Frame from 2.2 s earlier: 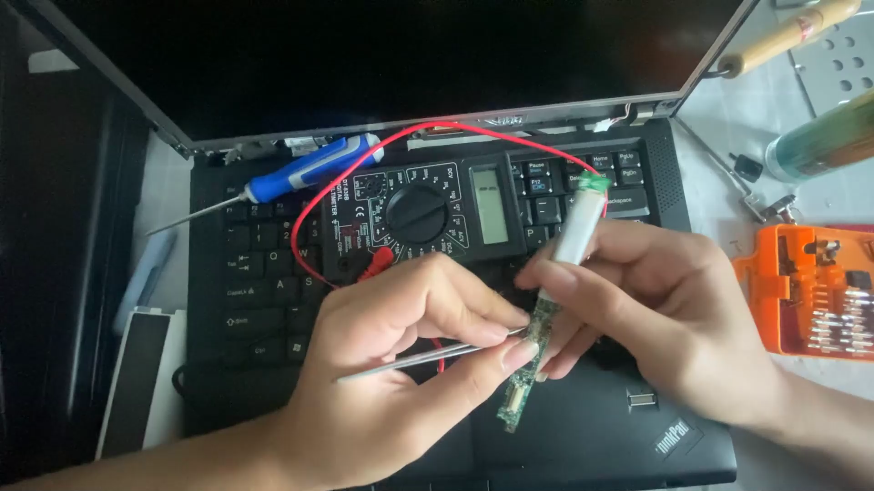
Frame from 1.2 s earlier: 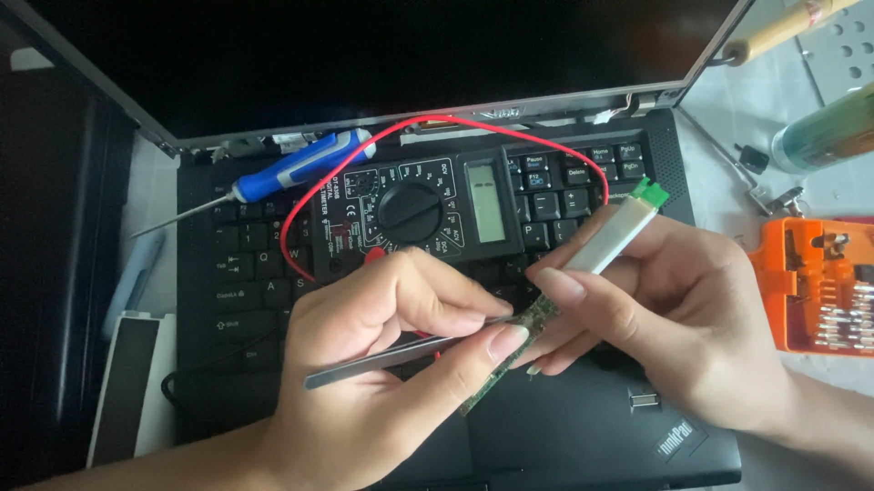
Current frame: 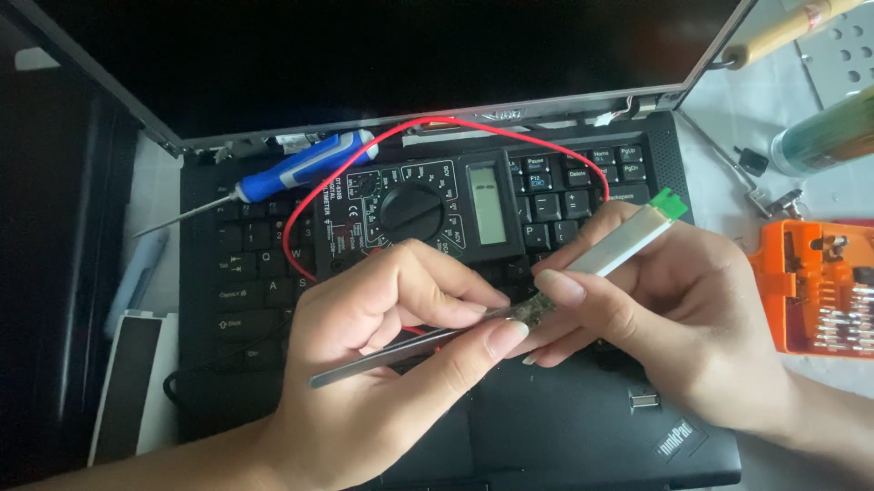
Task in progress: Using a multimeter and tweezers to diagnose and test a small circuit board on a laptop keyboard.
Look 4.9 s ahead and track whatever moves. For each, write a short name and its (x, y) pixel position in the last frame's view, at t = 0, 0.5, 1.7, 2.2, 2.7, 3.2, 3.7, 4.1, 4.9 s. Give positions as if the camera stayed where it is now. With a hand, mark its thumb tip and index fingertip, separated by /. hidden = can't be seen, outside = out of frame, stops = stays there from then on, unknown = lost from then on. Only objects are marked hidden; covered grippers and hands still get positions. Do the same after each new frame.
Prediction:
narrow green circuit board with white sleeve: (571, 286) (568, 289) (558, 293) (560, 299) (561, 305) (565, 310) stops
metal tweezers: (407, 349) (410, 347) (399, 348) (396, 347) (394, 342) (401, 341) (401, 343) (397, 347) (424, 384)
left hand: (508, 342)/(466, 335) (504, 335)/(472, 340) (491, 342)/(452, 346) (493, 344)/(459, 337) (493, 331)/(447, 333) (498, 325)/(455, 332) (494, 325)/(459, 338) (495, 328)/(459, 336) (523, 362)/(486, 369)
right hand: (557, 290)/(539, 311) (557, 291)/(535, 294) (564, 283)/(541, 272) (568, 289)/(539, 280) (564, 296)/(538, 290) (569, 293)/(542, 295) (573, 294)/(543, 291) stops

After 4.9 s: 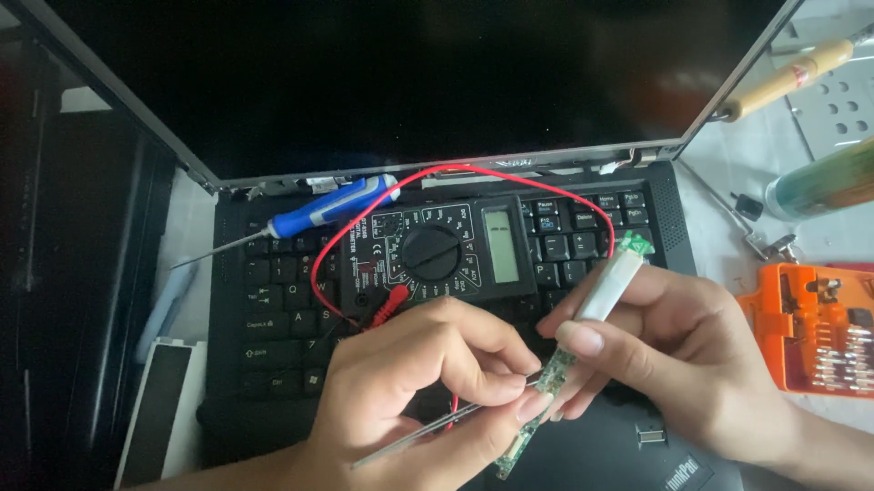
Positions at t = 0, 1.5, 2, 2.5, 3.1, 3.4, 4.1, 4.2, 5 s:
narrow green circuit board with white sleeve: (574, 349) (572, 351) (578, 339) (596, 312) (603, 320) (583, 307) (570, 355) stops
metal tweezers: (445, 421) (453, 432) (439, 406) (416, 396) (421, 389) (418, 401) (447, 418) (451, 421) (454, 423)
left hand: (536, 403)/(502, 409) (533, 410)/(514, 414) (520, 381)/(507, 371) (506, 356)/(514, 341) (498, 351)/(515, 343) (508, 370)/(525, 333) (552, 401)/(542, 380) (556, 408)/(550, 384) (554, 407)/(544, 395)
right hand: (575, 336)/(546, 328) (577, 337)/(543, 328) (586, 324)/(552, 317) (593, 332)/(591, 303) (593, 337)/(602, 317) (592, 318)/(557, 302) (584, 310)/(541, 355) (580, 314)/(545, 359) (568, 316)/(544, 358)

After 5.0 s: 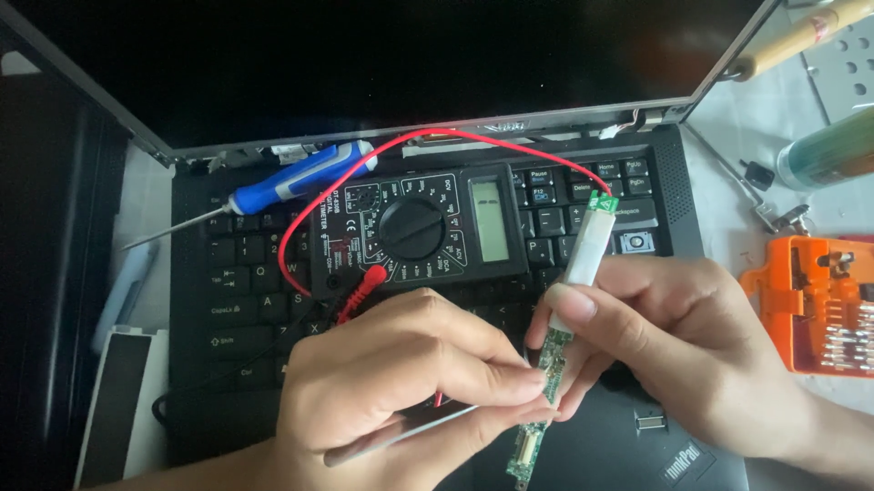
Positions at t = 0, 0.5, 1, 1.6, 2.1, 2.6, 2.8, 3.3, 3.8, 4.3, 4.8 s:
narrow green circuit board with white sleeve: (561, 338) (555, 337) (554, 332) (560, 300) (557, 313) (553, 312) (558, 305) (562, 305) (675, 256) (655, 292) (601, 253)
metal tweezers: (432, 424) (427, 376) (427, 386) (413, 360) (420, 377) (428, 374) (432, 390) (422, 368) (448, 356) (479, 345) (509, 334)
green-yellow spray bottle with black cap: (833, 151) (833, 151) (833, 151) (833, 151) (833, 151) (833, 151) (833, 151) (833, 151) (833, 151) (833, 151) outside
left hand: (546, 403)/(535, 392) (537, 381)/(517, 365) (530, 378)/(516, 372) (511, 356)/(502, 344) (528, 369)/(517, 355) (522, 361)/(516, 351) (525, 369)/(516, 362) (529, 368)/(510, 367) (504, 330)/(530, 309) (544, 417)/(575, 324) (495, 367)/(521, 287)
right hand: (563, 298)/(537, 343) (554, 300)/(529, 355) (551, 300)/(531, 351) (569, 288)/(519, 284) (562, 285)/(516, 296) (550, 295)/(520, 310) (552, 286)/(523, 301) (557, 301)/(530, 295) (698, 219)/(626, 225) (646, 278)/(641, 238) outside

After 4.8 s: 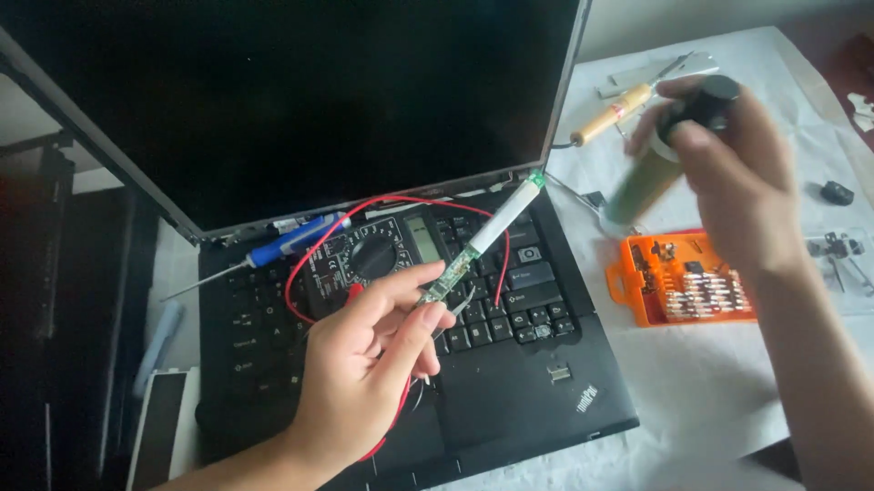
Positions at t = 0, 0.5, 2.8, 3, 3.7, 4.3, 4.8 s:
narrow green circuit board with white sleeve: (478, 248) (462, 247) (501, 312) (454, 320) (436, 309) (453, 280) (463, 262)
green-yellow spray bottle with black cap: (665, 157) (609, 285) (685, 175) stops
white cleaning brush with grey pad: (162, 430) (162, 430) (162, 430) (162, 430) (177, 464) (140, 439) (263, 367)
left hand: (432, 321)/(441, 275) (421, 322)/(425, 269) (432, 343)/(457, 322) (360, 324)/(389, 309) (189, 420)/(150, 349) (146, 411)/(138, 320) (287, 385)/(245, 270)
right hand: (679, 138)/(661, 104) (638, 173)/(602, 255) (655, 231)/(702, 181) (491, 306)/(467, 311) (465, 320)/(438, 334) (478, 292)/(457, 285) (475, 276)/(451, 273)

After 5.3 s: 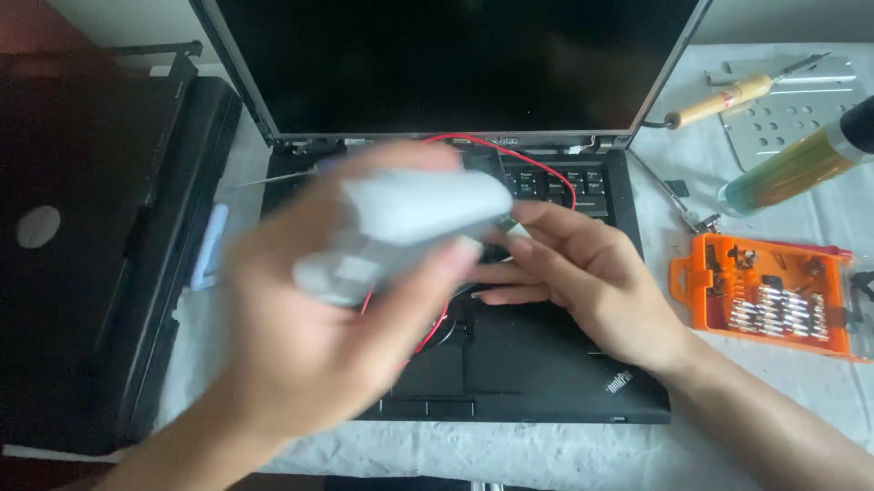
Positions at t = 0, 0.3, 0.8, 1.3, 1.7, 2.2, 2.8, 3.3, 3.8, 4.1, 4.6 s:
narrow green circuit board with white sleeve: (515, 230) (522, 227) (517, 221) (510, 228) (525, 232) (523, 212) (509, 227) (515, 232) (544, 209) (539, 223) (537, 238)
white cleaning brush with grey pad: (403, 229) (465, 199) (218, 201) (236, 208) (448, 147) outside (260, 309) stops
light blue pen-shaped cleaning tool: (209, 247) (209, 247) (209, 247) (209, 247) (209, 247) (209, 247) (207, 227) (312, 197) (537, 225) (535, 238) (474, 174)
small grey brush with dark tip: (208, 281) (208, 281) (208, 281) (208, 281) (208, 281) (208, 281) (235, 252) (268, 217) (487, 236) (493, 244) (395, 218)
left hand: (454, 249)/(443, 177) (495, 213)/(492, 160) (261, 195)/(196, 188) (254, 219)/(192, 204) (447, 201)/(399, 115) (11, 100)/outside (196, 302)/(231, 275) (258, 230)/(294, 222) (483, 242)/(495, 228) (487, 253)/(496, 240) (436, 234)/(455, 249)
right hand: (519, 246)/(486, 225) (528, 240)/(490, 210) (531, 229)/(498, 231) (524, 243)/(494, 244) (531, 245)/(495, 225) (538, 235)/(513, 212) (529, 245)/(509, 234) (533, 248)/(512, 243) (556, 242)/(517, 231) (544, 252)/(506, 233) (539, 250)/(496, 254)

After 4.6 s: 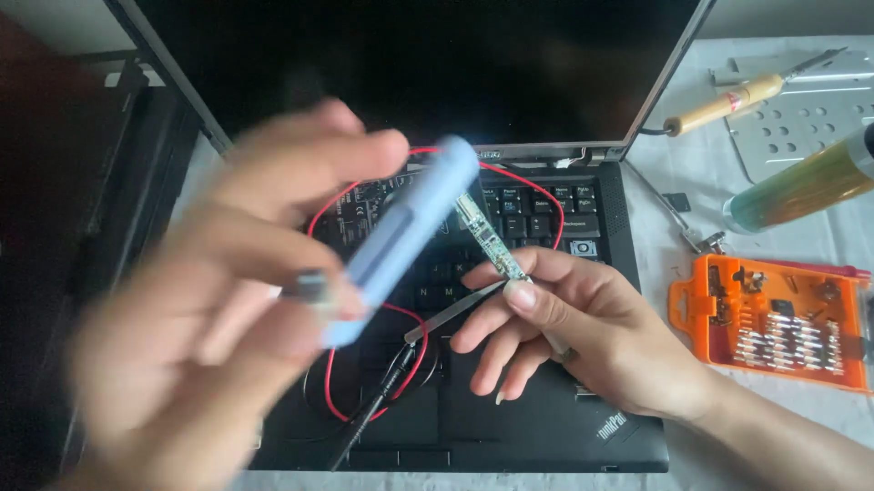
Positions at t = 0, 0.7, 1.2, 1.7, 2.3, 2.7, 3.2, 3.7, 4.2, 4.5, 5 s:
narrow green circuit board with white sleeve: (513, 273) (508, 279) (500, 283) (505, 282) (489, 285) (491, 282) (502, 285) (505, 287) (505, 303) (503, 311) (503, 315)
small grey brush with dark tip: (309, 289) (462, 251) (485, 260) (484, 278) (459, 231) (460, 280) (465, 291) (467, 298) (468, 315) (469, 329) (471, 333)
left hand: (355, 318)/(391, 324) (427, 275)/(445, 245) (467, 281)/(462, 270) (462, 293)/(465, 266) (422, 236)/(436, 226) (435, 276)/(435, 255) (432, 278)/(433, 258) (432, 279)/(433, 259) (432, 277)/(431, 260) (432, 281)/(432, 264) (439, 280)/(439, 265)
right hand: (515, 290)/(467, 290) (516, 301)/(463, 287) (508, 304)/(452, 298) (512, 303)/(462, 297) (506, 307)/(450, 302) (505, 305)/(478, 342) (509, 305)/(492, 353) (507, 303)/(512, 365) (513, 327)/(486, 353) (510, 334)/(487, 360) (514, 336)/(482, 352)

